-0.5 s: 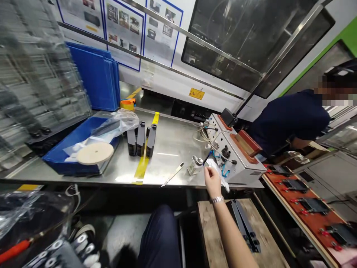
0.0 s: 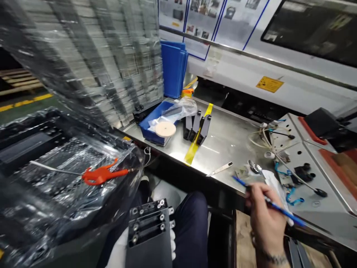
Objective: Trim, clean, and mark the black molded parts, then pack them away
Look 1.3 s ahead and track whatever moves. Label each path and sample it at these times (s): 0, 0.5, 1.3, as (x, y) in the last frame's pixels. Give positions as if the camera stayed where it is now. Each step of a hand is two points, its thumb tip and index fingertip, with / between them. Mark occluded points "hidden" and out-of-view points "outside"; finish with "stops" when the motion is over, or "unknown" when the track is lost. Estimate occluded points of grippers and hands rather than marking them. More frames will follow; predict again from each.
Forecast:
black molded plastic housing: (150, 237) (144, 244) (136, 257)
blue marker pen: (269, 202) (172, 248) (160, 256)
right hand: (254, 186)/(251, 185) (158, 233)/(151, 225) (146, 242)/(136, 236)

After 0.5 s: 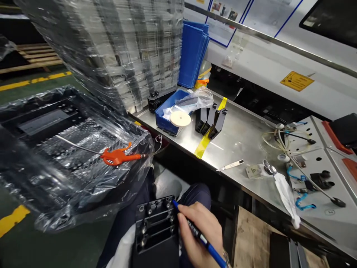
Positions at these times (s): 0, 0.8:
black molded plastic housing: (165, 227) (156, 237)
blue marker pen: (200, 235) (191, 242)
right hand: (182, 219)/(178, 211) (174, 226)/(167, 219)

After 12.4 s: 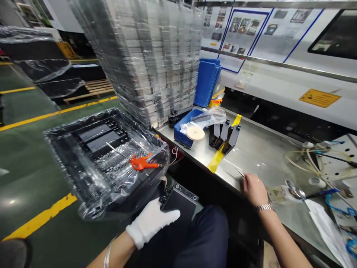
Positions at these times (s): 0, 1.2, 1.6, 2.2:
black molded plastic housing: (177, 212) hidden (168, 215) (164, 203)
white-handled trimming knife: (239, 170) (199, 234) (225, 223) (203, 251)
right hand: (244, 180)/(242, 178) (207, 240)/(203, 229) (226, 235)/(222, 228) (207, 259)/(200, 255)

